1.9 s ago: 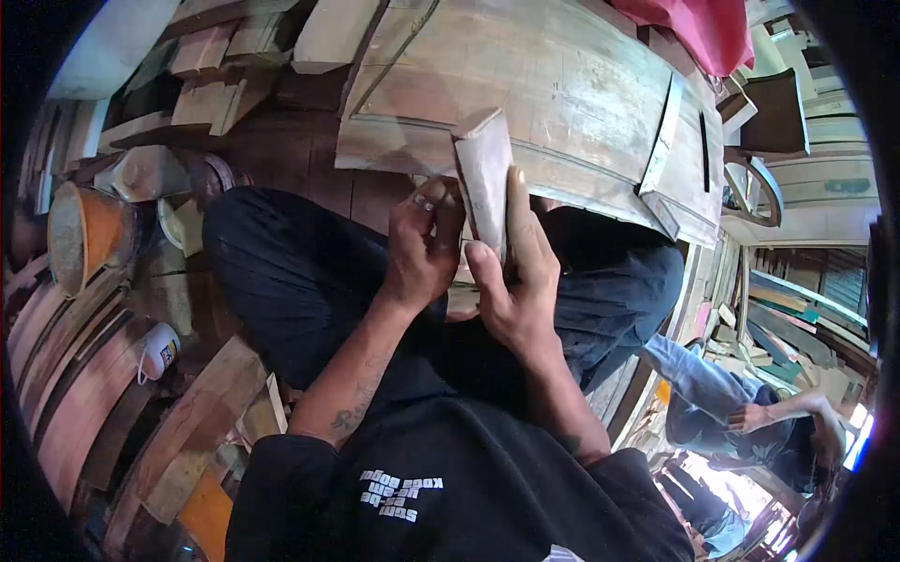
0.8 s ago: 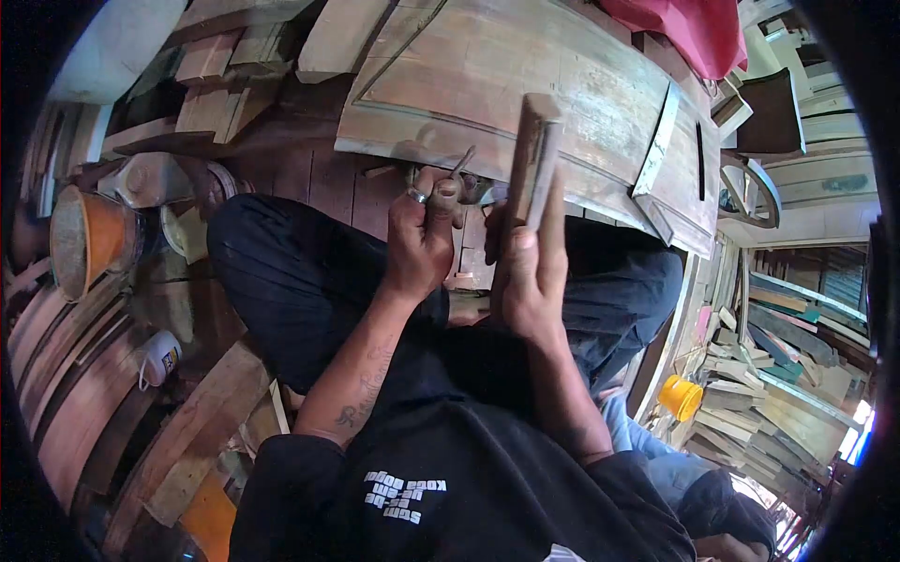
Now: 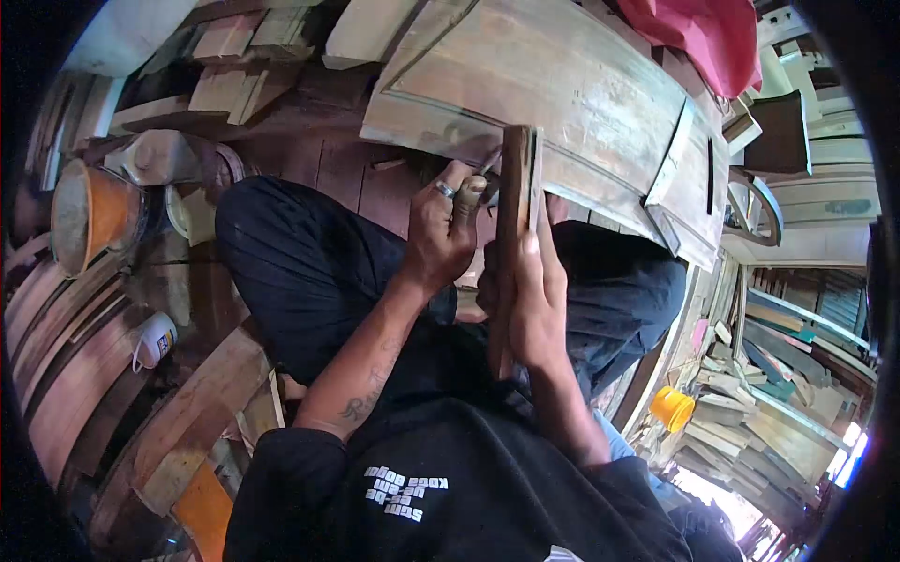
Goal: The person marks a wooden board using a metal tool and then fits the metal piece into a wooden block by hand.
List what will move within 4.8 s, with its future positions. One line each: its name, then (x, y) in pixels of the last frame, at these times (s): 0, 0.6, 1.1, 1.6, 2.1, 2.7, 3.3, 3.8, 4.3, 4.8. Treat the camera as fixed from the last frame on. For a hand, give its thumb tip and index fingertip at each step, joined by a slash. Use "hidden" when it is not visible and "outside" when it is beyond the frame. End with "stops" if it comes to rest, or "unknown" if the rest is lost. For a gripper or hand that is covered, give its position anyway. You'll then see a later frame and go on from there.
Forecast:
wooden sanding block with sandpaper-wrapped end: (513, 242) (509, 238) (581, 244) (619, 252) (581, 250) (618, 248) (618, 235) (602, 234) (598, 246) (602, 231)
curved metal hook tool: (488, 163) (486, 160) (507, 192) (487, 172) (504, 176) (572, 171) (567, 144) hidden hidden hidden
left hand: (481, 175)/(479, 185) (477, 168)/(475, 186) (500, 208)/(495, 209) (490, 199)/(491, 201) (507, 200)/(509, 198) (556, 168)/(575, 159) (570, 148)/(589, 106) (564, 137)/(574, 84) stops
right hand: (540, 231)/(515, 191) (505, 229)/(528, 181) (615, 236)/(556, 220) (647, 253)/(608, 225) (618, 231)/(568, 216) (647, 241)/(623, 207) (606, 235)/(643, 189) (586, 235)/(625, 182) (578, 246)/(622, 192) (582, 228)/(626, 178)

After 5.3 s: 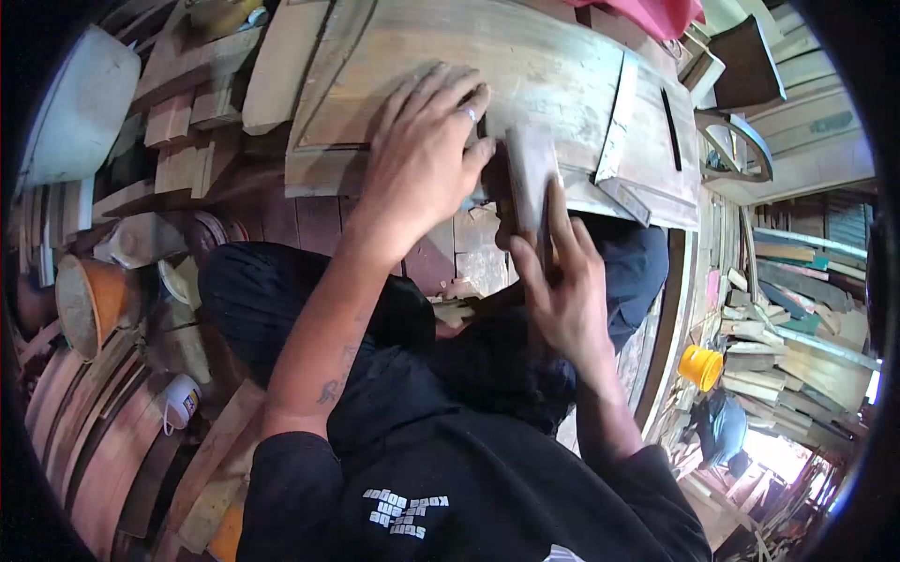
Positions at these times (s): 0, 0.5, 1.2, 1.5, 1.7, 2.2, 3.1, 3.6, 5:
wooden sanding block with sandpaper-wrapped end: (540, 239) (539, 219) (540, 222) (539, 213) (535, 245) (533, 213) (541, 209) (539, 241) (555, 258)
right hand: (518, 243)/(558, 175) (517, 224)/(559, 154) (521, 230)/(561, 168) (514, 216)/(559, 156) (514, 252)/(555, 193) (512, 219)/(555, 156) (520, 212)/(558, 150) (519, 244)/(559, 185) (556, 268)/(562, 210)

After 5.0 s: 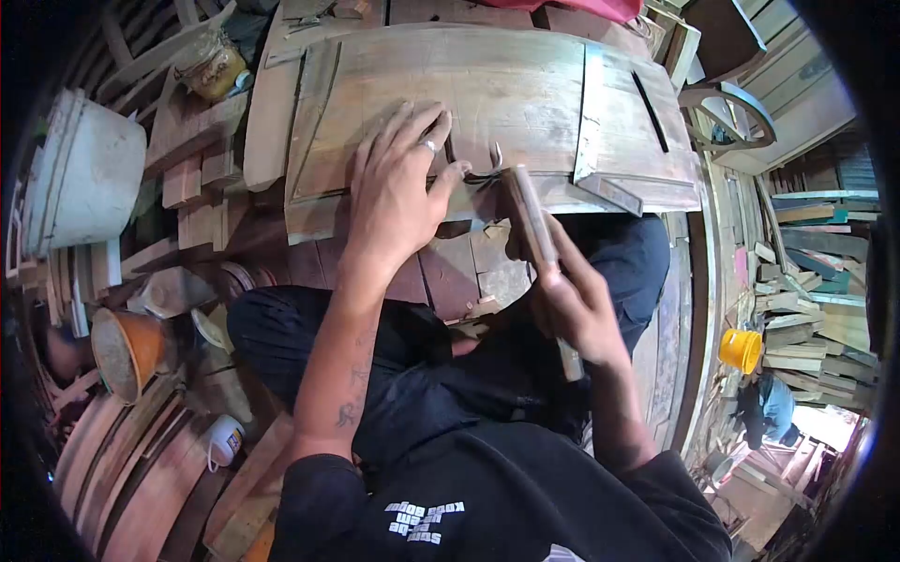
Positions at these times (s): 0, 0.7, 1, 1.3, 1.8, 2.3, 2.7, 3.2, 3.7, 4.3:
wooden sanding block with sandpaper-wrapped end: (543, 264) (545, 254) (540, 252) (541, 252) (545, 247) (536, 229) (526, 229) (543, 223) (553, 224) (553, 232)
curved metal hook tool: (475, 177) (481, 180) (483, 185) (479, 179) (459, 178) (488, 153) (479, 133) (499, 134) hidden hidden
left hand: (456, 164)/(445, 114) (477, 177)/(464, 119) (482, 186)/(466, 123) (484, 182)/(464, 120) (456, 166)/(447, 147) (496, 151)/(487, 147) (471, 93)/(492, 111) (491, 82)/(500, 95) (494, 76)/(502, 80) (512, 80)/(512, 80)
right hand: (542, 273)/(545, 215) (566, 282)/(557, 223) (534, 294)/(547, 244) (546, 286)/(550, 241) (555, 280)/(554, 232) (549, 256)/(542, 213) (542, 253)/(526, 215) (560, 240)/(543, 205) (570, 233)/(551, 202) (574, 239)/(547, 215)

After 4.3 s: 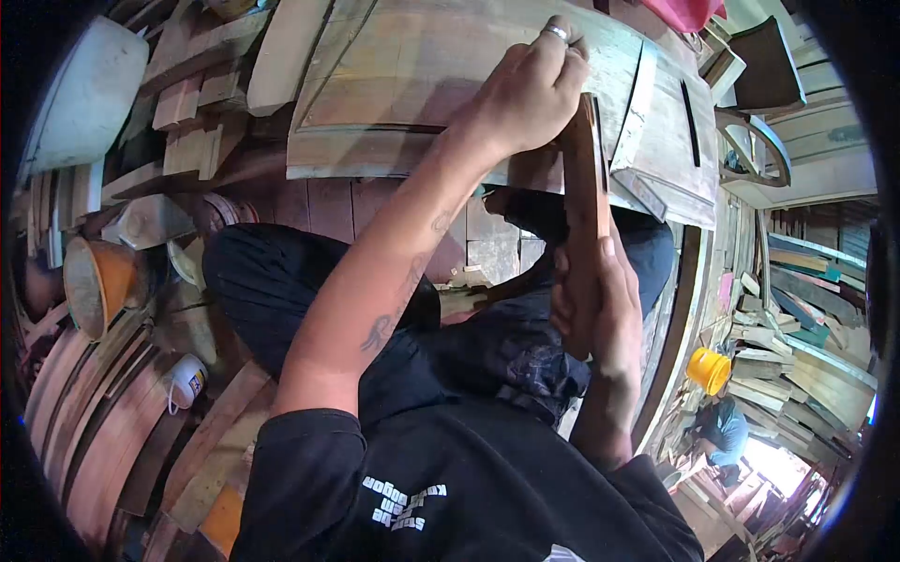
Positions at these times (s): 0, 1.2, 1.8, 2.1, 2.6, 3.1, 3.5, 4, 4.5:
wooden sanding block with sandpaper-wrapped end: (586, 219) (581, 196) (584, 213) (590, 217) (593, 205) (592, 215) (595, 206) stops
left hand: (579, 53)/(575, 53) (570, 50)/(571, 52) (577, 66)/(581, 67) (577, 63)/(575, 66) (575, 62)/(574, 63) (574, 67)/(575, 70) stops
right hand: (611, 232)/(580, 199) (609, 198)/(562, 200) (611, 218)/(570, 202) (612, 225)/(574, 204) (612, 212)/(577, 182) (614, 222)/(573, 198) (613, 209)/(579, 180) (609, 210)/(571, 185) (617, 195)/(568, 203)

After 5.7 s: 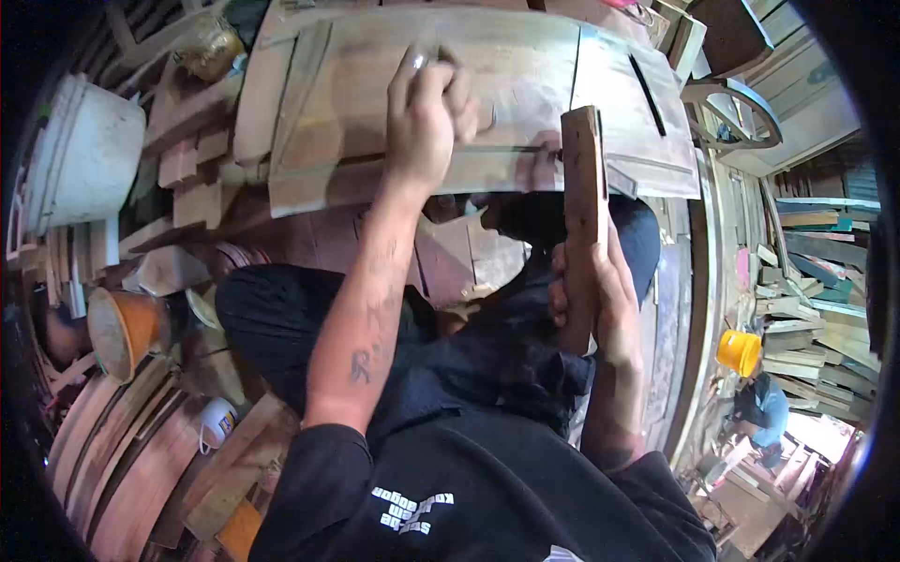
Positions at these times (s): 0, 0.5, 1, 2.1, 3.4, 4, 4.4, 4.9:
wooden sanding block with sandpaper-wrapped end: (585, 228) (523, 118) (554, 119) (460, 176) (421, 203) stops
curved metal hook tool: (481, 126) (453, 176) (535, 184) (540, 142) (487, 111) (489, 115) (470, 139) (475, 138)
left hand: (447, 65)/(462, 64) (373, 118)/(390, 110) (506, 157)/(513, 131) (465, 299)/(435, 252) (394, 274)/(383, 215) stops
right hand: (598, 244)/(588, 199) (527, 164)/(540, 110) (564, 199)/(558, 186) (540, 110)/(531, 105) (470, 79)/(472, 77) (464, 92)/(467, 93) (448, 105)/(454, 109) (453, 106)/(458, 110)

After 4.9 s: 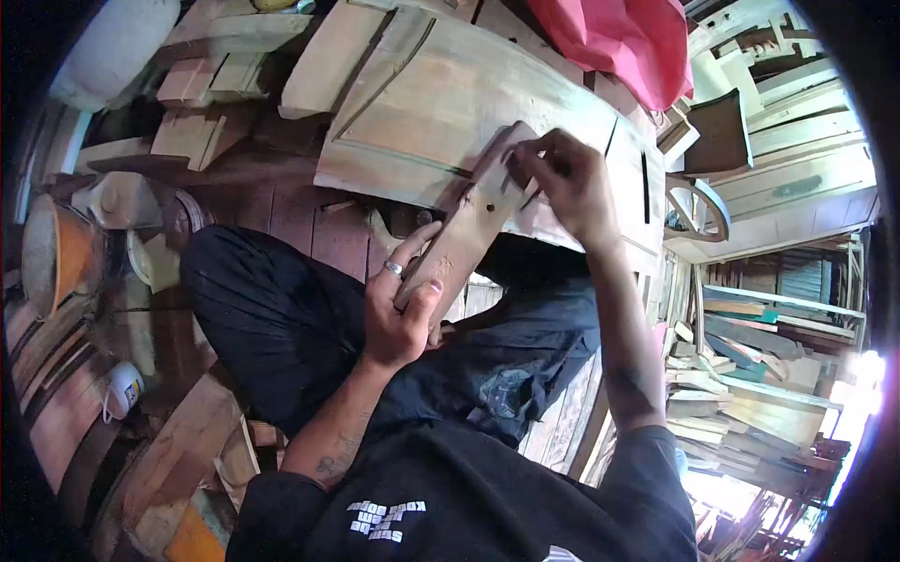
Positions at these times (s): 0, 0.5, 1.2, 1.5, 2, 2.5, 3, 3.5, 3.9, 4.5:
wooden sanding block with sandpaper-wrapped end: (471, 228) (470, 228) (491, 232) (489, 234) stops
curved metal hook tool: (529, 185) (535, 175) (531, 158) (532, 166) (537, 188) (538, 192) (535, 202) (539, 205) (553, 174) (540, 201)
left hand: (432, 279)/(432, 223) (432, 285)/(433, 229) (460, 309)/(452, 240) (467, 302)/(452, 233) (458, 289)/(444, 220) (455, 285)/(445, 221) (460, 285)/(451, 222) stops
right hand: (524, 152)/(523, 156) (533, 147)/(534, 150) (536, 135)/(537, 129) (521, 132)/(534, 136) (519, 142)/(537, 153) (520, 145)/(537, 157) (520, 154)/(528, 164) (524, 153)/(537, 162) (539, 131)/(548, 142) (527, 147)/(542, 161)

